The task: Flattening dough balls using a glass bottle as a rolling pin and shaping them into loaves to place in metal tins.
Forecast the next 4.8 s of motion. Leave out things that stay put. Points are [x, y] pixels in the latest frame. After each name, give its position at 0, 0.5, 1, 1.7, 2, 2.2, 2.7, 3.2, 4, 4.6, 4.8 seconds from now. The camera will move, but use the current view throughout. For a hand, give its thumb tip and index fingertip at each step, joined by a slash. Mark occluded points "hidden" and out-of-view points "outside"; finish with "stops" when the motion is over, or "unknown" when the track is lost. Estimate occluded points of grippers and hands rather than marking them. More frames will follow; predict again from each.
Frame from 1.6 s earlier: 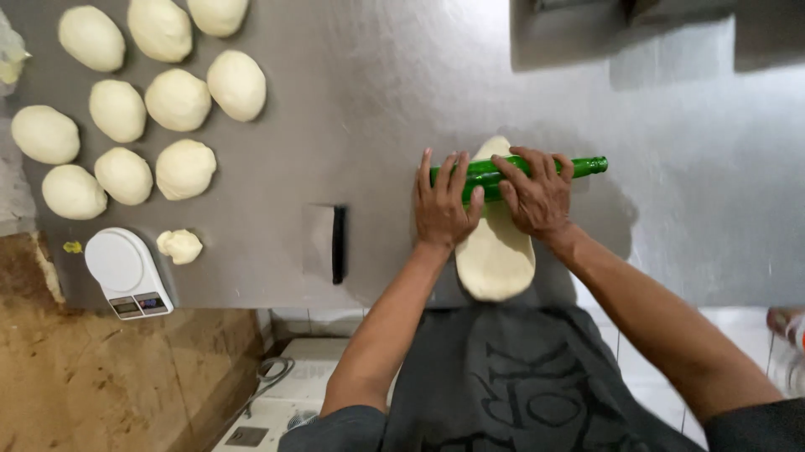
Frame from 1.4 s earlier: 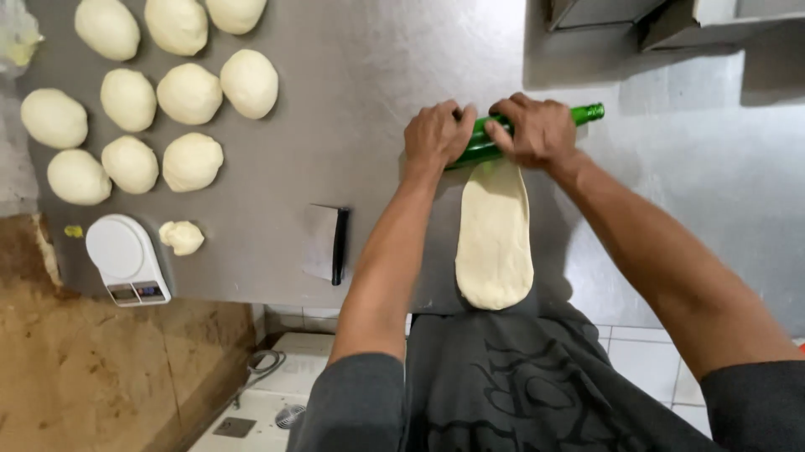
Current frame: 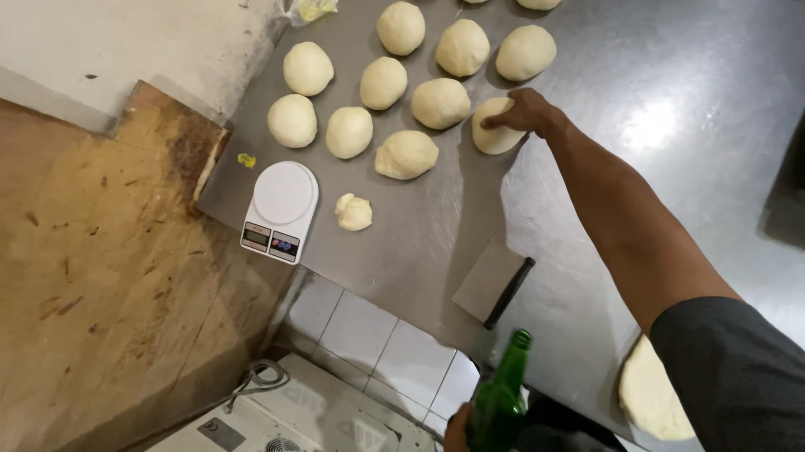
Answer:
green glass bottle: hidden [500, 345] [683, 394] outside outside outside outside outside outside outside outside
piece of pale dough: [498, 126] [636, 313] outside outside outside outside outside outside outside [791, 395] outside
right hand: [485, 120]/[510, 86] [638, 309]/[621, 300] outside outside outside outside outside outside outside outside outside

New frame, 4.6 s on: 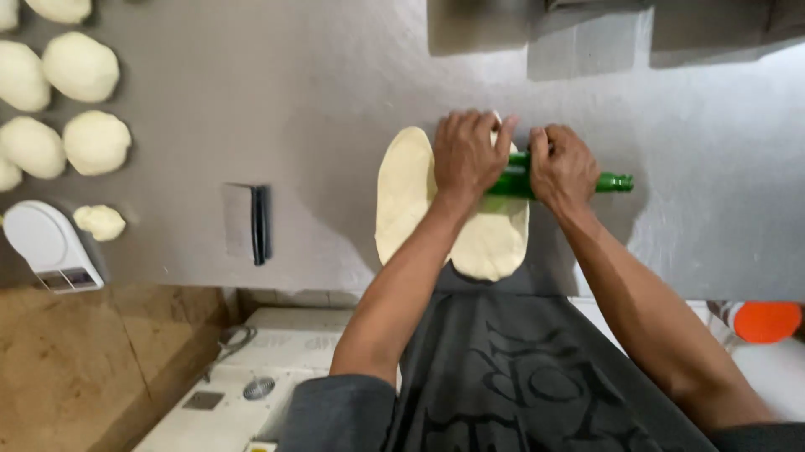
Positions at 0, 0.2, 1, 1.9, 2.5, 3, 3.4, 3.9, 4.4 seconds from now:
green glass bottle: [528, 177] [528, 191] [541, 92] [523, 260] [491, 95] [511, 295] [418, 196] [364, 81] [289, 248]
piece of pale dough: [405, 197] [405, 197] [405, 197] [405, 197] [405, 197] [405, 197] [414, 213] [416, 202] [416, 202]
piece of pale dough: [492, 211] [494, 211] [493, 207] [488, 186] [494, 207] [489, 188] stops
piece of pale dough: [59, 8] [59, 8] [59, 8] [59, 8] [59, 8] [59, 8] [59, 8] [59, 8] outside
left hand: [508, 137]/[493, 137] [511, 204]/[500, 181] [515, 62]/[493, 58] [485, 285]/[476, 265] [450, 70]/[436, 76] [489, 310]/[482, 276] [409, 226]/[393, 193] [363, 138]/[348, 101] [286, 281]/[289, 248]
right hand: [537, 143]/[537, 150] [526, 201]/[528, 179] [532, 64]/[534, 68] [517, 290]/[516, 237] [476, 67]/[490, 72] [502, 315]/[509, 265] [423, 218]/[418, 180] outside outside

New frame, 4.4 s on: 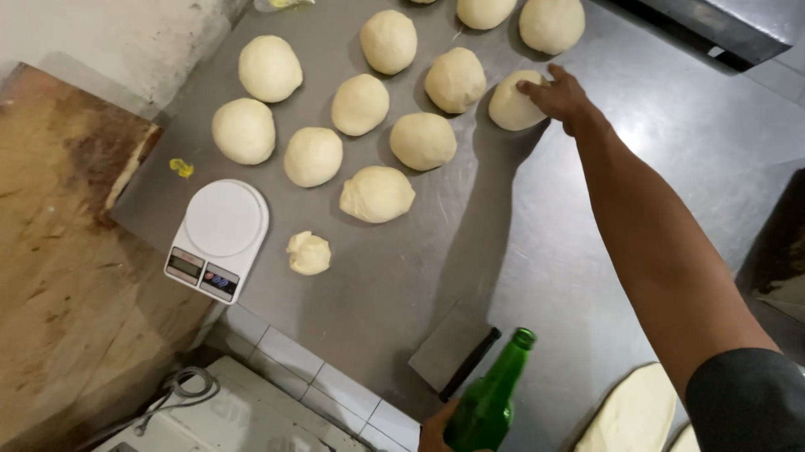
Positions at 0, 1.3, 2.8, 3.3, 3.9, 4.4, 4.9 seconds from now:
green glass bottle: [491, 399] outside outside outside outside outside outside
piece of pale dough: [518, 100] outside outside outside outside outside outside
left hand: [486, 442]/[474, 392] outside outside outside outside outside outside
right hand: [522, 87]/[550, 69] outside outside outside outside outside outside

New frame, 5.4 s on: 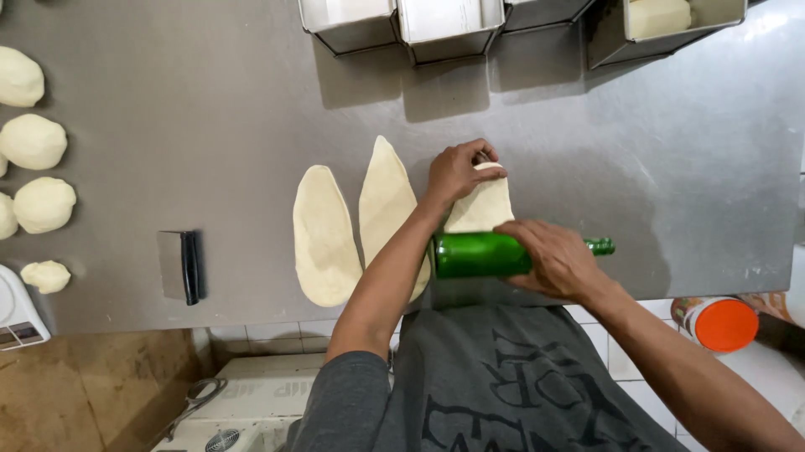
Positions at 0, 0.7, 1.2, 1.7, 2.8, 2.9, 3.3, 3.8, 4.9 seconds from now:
green glass bottle: [513, 252] [518, 160] [509, 105] [516, 243] [506, 172] [497, 169] [494, 106] [520, 260] [174, 252]
piece of pale dough: [482, 211] [487, 212] [477, 181] [481, 207] [483, 217] [478, 206] [473, 203] [483, 203] [472, 216]
left hand: [503, 172]/[490, 159] [482, 141]/[475, 140] [482, 108]/[467, 98] [489, 207]/[472, 177] [473, 133]/[462, 129] [472, 164]/[462, 151] [477, 89]/[462, 94] [507, 261]/[482, 226] [218, 235]/[170, 247]
right hand: [508, 278]/[499, 231] [496, 138]/[499, 135] [501, 104]/[500, 98] [510, 244]/[506, 221] [503, 139]/[511, 144] [506, 159]/[509, 158] [498, 90]/[495, 87] [509, 282]/[515, 247] [478, 293]/[482, 263]

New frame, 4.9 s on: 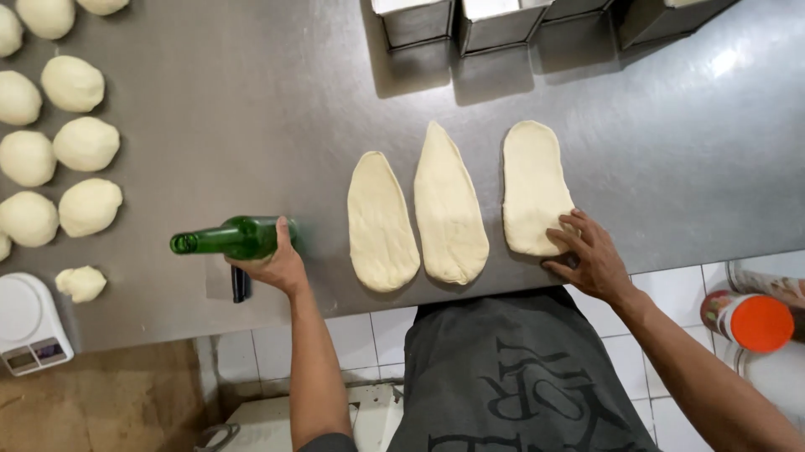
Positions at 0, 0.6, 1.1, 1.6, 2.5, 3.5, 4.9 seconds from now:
piece of pale dough: [536, 188] [536, 187] [539, 162] [539, 145] [540, 113] outside outside
left hand: [282, 221]/[232, 235] [547, 280]/[554, 250] [562, 181]/[544, 156] [546, 148]/[534, 131] [520, 91]/[518, 87] [469, 169]/[468, 163] [449, 267]/[447, 245]
right hand: [548, 267]/[552, 233] [561, 237]/[562, 223] [567, 173]/[560, 156] [562, 146]/[554, 132] [566, 85]/[542, 84] outside [474, 259]/[468, 244]

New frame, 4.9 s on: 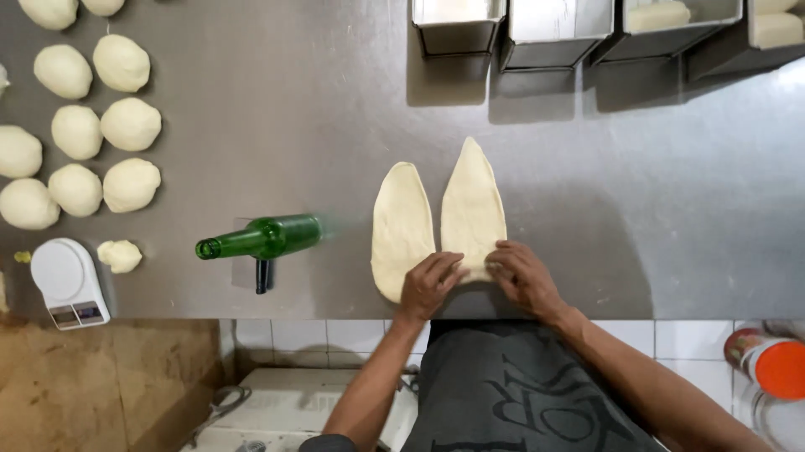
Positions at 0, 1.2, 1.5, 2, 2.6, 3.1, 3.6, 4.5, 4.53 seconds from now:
piece of pale dough: [402, 230] [402, 230] [402, 230] [402, 230] [402, 230] [402, 237] [406, 226] [390, 222] [389, 220]
piece of pale dough: [473, 213] [469, 153] [467, 130] [487, 128] outside outside outside hidden hidden
left hand: [466, 285]/[467, 263] [449, 130]/[455, 124] [453, 109]/[458, 107] [471, 118]/[472, 113] [469, 159]/[463, 145] [401, 250]/[391, 240] [414, 272]/[397, 251] [387, 280]/[381, 249] [386, 269]/[380, 240]
right hand: [493, 280]/[488, 264] [494, 122]/[484, 117] [481, 102]/[470, 102] [485, 143]/[501, 137] outside outside outside [396, 272]/[394, 249] [395, 261]/[393, 241]

